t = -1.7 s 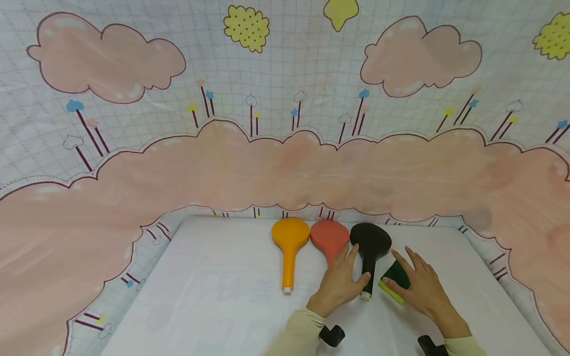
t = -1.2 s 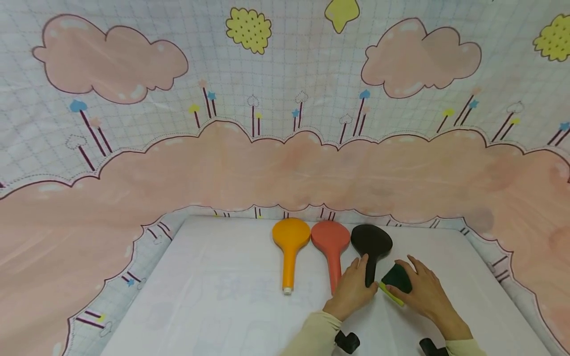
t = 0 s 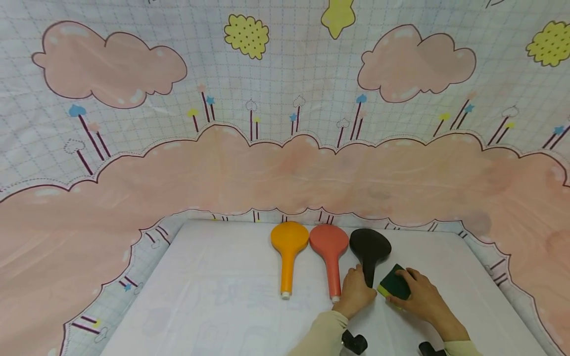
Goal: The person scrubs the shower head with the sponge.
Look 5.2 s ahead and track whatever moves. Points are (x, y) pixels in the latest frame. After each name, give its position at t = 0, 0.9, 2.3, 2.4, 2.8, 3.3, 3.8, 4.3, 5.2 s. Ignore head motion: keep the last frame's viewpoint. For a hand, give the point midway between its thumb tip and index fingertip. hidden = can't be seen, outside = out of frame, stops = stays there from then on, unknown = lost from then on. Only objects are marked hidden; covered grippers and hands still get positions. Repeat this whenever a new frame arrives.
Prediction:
black shower head: (370, 252) (369, 253) (348, 232) (347, 231) (337, 233) (329, 235) (325, 235) stops
green and yellow sponge: (395, 283) (392, 283) (381, 274) (379, 273) (371, 267) (357, 258) (342, 257) stops
left hand: (362, 281) (360, 274) (335, 261) (333, 261) (323, 262) (314, 265) (310, 267) (306, 270) (305, 269)
right hand: (386, 286) (383, 285) (368, 275) (366, 274) (358, 269) (343, 261) (329, 260) stops

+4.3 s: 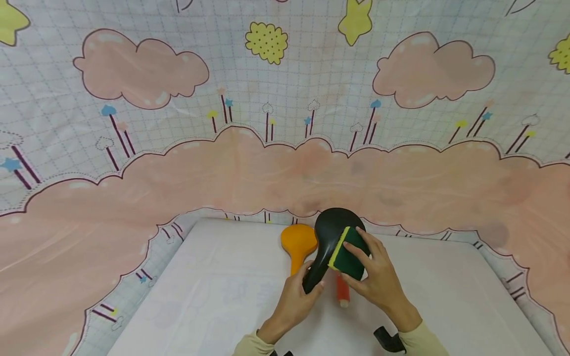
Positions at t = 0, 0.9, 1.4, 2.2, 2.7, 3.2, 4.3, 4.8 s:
green and yellow sponge: (351, 254) (349, 256) (355, 254) (370, 247) (358, 255) (366, 250) (374, 241) (367, 243)
right hand: (334, 259) (335, 261) (341, 258) (358, 250) (345, 260) (352, 255) (363, 243) (355, 247)

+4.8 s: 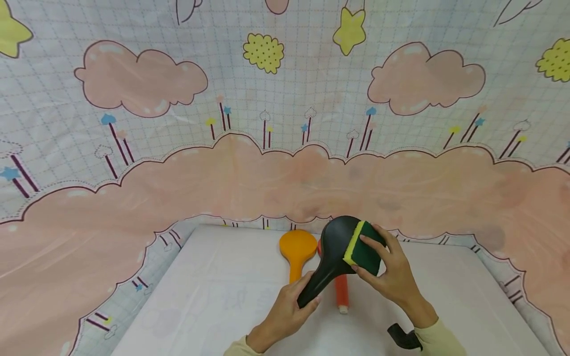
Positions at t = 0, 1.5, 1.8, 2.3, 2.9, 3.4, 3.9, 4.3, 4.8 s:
black shower head: (336, 251) (333, 252) (332, 253) (336, 261) (335, 267) (337, 269) (336, 268) (330, 271) (334, 265)
green and yellow sponge: (365, 248) (355, 253) (356, 250) (362, 241) (353, 246) (354, 240) (352, 240) (346, 248) (355, 242)
right hand: (352, 253) (338, 260) (340, 254) (349, 246) (337, 250) (338, 245) (338, 245) (331, 252) (341, 247)

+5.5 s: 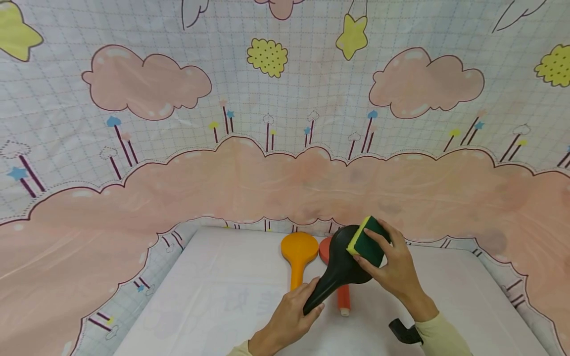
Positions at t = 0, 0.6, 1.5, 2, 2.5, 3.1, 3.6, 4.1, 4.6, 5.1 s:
black shower head: (339, 262) (335, 252) (333, 248) (333, 247) (333, 246) (332, 251) stops
green and yellow sponge: (369, 242) (361, 249) (369, 249) (367, 251) (364, 253) (361, 254) (360, 254) (357, 257) (349, 263) (345, 271)
left hand: (317, 291) (318, 282) (312, 279) (315, 278) (315, 276) (317, 281) (317, 285) (322, 280) (321, 275) (318, 273)
right hand: (356, 245) (346, 253) (355, 250) (353, 253) (349, 256) (348, 258) (348, 259) (342, 261) (337, 270) (332, 277)

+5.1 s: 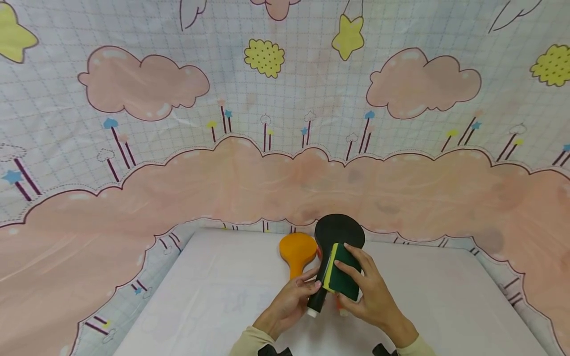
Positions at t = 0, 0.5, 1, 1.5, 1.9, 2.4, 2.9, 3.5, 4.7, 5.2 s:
green and yellow sponge: (343, 271) (347, 264) (344, 266) (340, 274) (337, 280) (337, 284) (340, 272) (337, 275) (335, 283) (338, 275)
right hand: (330, 277) (333, 270) (330, 272) (326, 282) (323, 288) (322, 292) (326, 281) (323, 285) (321, 291) (323, 284)

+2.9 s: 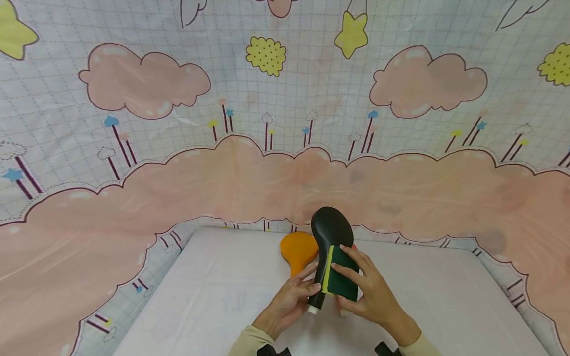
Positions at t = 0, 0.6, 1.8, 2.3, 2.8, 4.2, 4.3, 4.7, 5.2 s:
green and yellow sponge: (341, 273) (338, 276) (336, 283) (339, 276) (335, 287) (336, 283) (336, 284) (337, 281) (338, 277)
right hand: (327, 281) (324, 285) (322, 292) (323, 285) (320, 295) (322, 293) (322, 293) (322, 291) (325, 287)

